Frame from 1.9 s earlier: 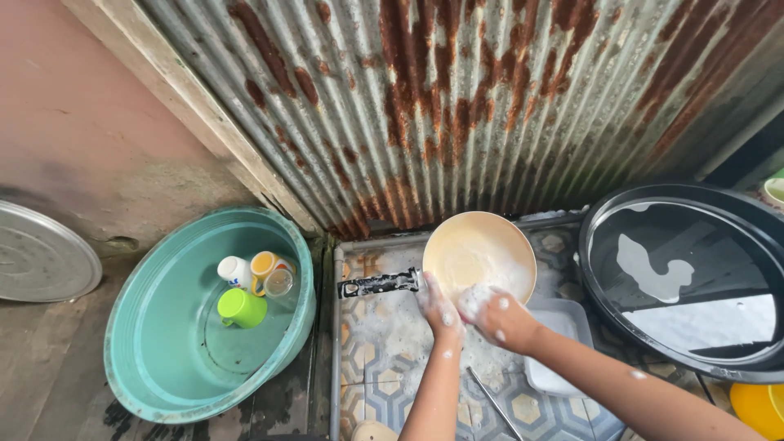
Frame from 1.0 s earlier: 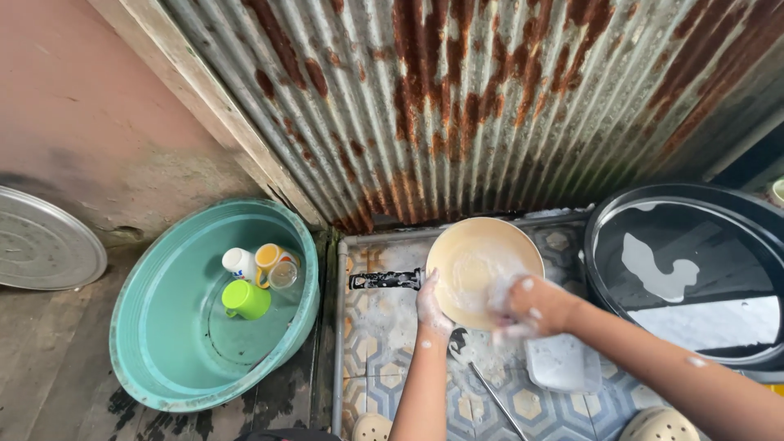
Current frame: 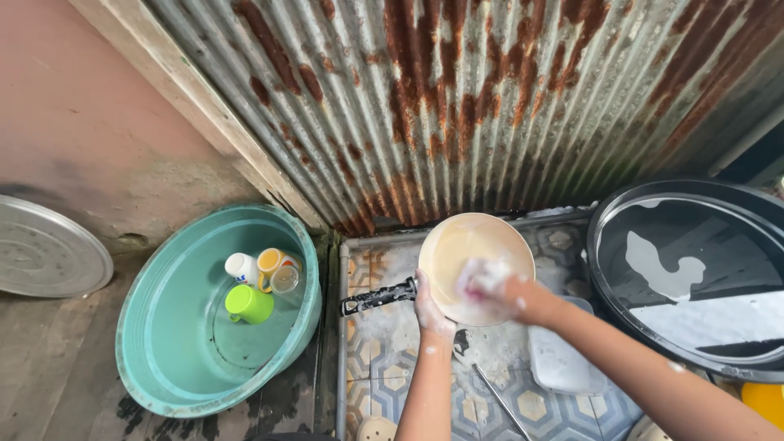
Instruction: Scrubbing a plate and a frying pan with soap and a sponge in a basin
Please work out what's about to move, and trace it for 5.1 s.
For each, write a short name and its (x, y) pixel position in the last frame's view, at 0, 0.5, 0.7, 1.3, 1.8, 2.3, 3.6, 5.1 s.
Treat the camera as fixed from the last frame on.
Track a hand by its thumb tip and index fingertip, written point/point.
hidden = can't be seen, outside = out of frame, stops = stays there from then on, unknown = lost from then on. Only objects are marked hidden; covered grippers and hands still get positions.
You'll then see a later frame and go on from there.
green and cream frying pan: (475, 268) (484, 267) (488, 271) (485, 267) (459, 262) (476, 269) (482, 268) (488, 270)
soapy pink sponge: (477, 283) (465, 274) (481, 243) (482, 244) (495, 264) (488, 305) (494, 220) (522, 216)
left hand: (422, 258)/(435, 256) (433, 254)/(448, 254) (435, 255)/(451, 254) (436, 254)/(445, 256) (416, 253)/(425, 254) (434, 258)/(423, 242) (451, 263)/(452, 266) (437, 269)/(441, 267)
right hand: (480, 298)/(470, 286) (466, 278)/(465, 265) (479, 269)/(476, 258) (474, 264)/(473, 257) (477, 282)/(479, 269) (484, 333)/(468, 303) (479, 228)/(492, 223) (504, 211)/(504, 206)

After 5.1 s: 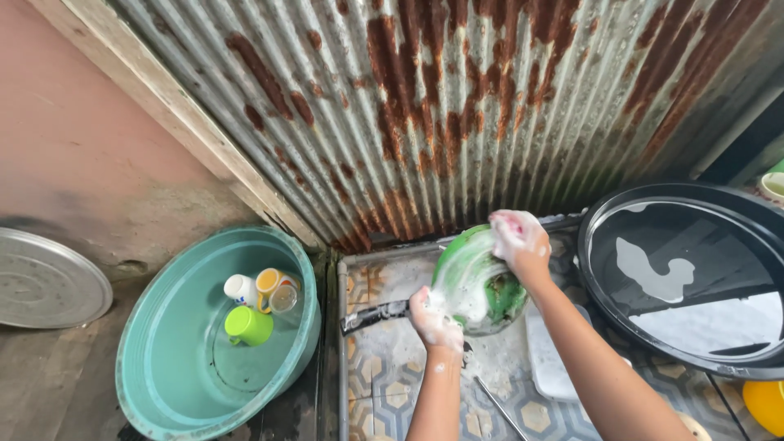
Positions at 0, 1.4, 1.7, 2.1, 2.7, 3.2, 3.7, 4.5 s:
green and cream frying pan: (479, 281) (470, 263) (494, 263) (485, 272) (478, 274) (479, 266) (467, 258) (459, 220)
soapy pink sponge: (511, 228) (490, 257) (454, 281) (463, 271) (501, 230) (529, 261) (515, 226) (506, 237)
left hand: (430, 281)/(434, 279) (422, 282)/(436, 272) (437, 281)/(447, 280) (453, 289)/(452, 293) (446, 286)/(445, 290) (421, 287)/(425, 278) (438, 283)/(429, 281) (489, 289)/(487, 294)
right hand: (494, 223)/(493, 219) (476, 269)/(474, 239) (444, 305)/(436, 275) (449, 280)/(443, 268) (496, 238)/(490, 234) (530, 226)/(523, 226) (500, 217)/(523, 238) (503, 223)/(492, 241)

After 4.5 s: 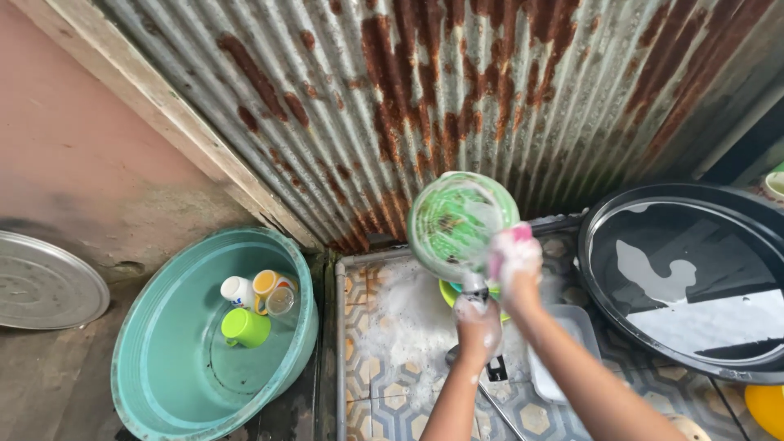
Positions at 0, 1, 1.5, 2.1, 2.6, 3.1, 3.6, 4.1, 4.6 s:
green and cream frying pan: (463, 228) (504, 237) (507, 235) (523, 244) (483, 227) (526, 203) (505, 202) (514, 214) (426, 257)
soapy pink sponge: (511, 245) (549, 186) (466, 249) (476, 215) (500, 297) (505, 281) (495, 276) (504, 294) (503, 290)
left hand: (493, 298)/(491, 302) (493, 322)/(494, 315) (498, 321)/(495, 317) (503, 329)/(502, 315) (485, 311)/(471, 280) (520, 322)/(502, 331) (506, 307)/(504, 314) (521, 335)/(505, 334) (399, 283)/(392, 282)
right hand: (508, 232)/(496, 249) (536, 182)/(531, 179) (457, 249)/(451, 244) (467, 221)/(474, 216) (478, 264)/(476, 253) (496, 275)/(500, 277) (475, 291)/(483, 287) (481, 285)/(491, 293) (467, 308)/(490, 287)

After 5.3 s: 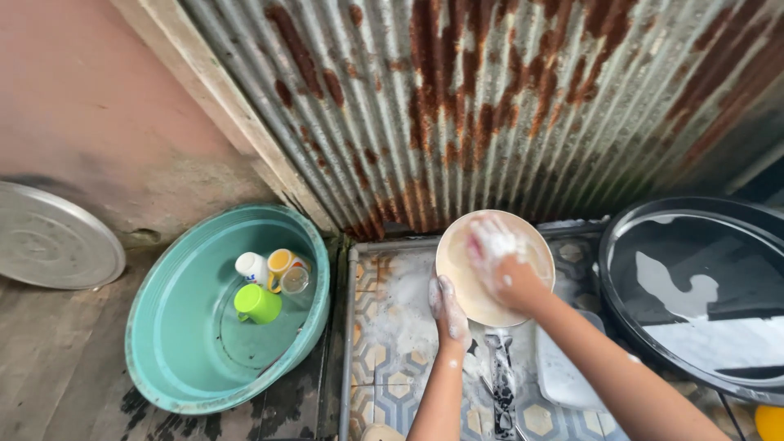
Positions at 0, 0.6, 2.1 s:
right hand: (464, 274)/(470, 254) (471, 263)/(473, 256) (480, 280)/(488, 269)

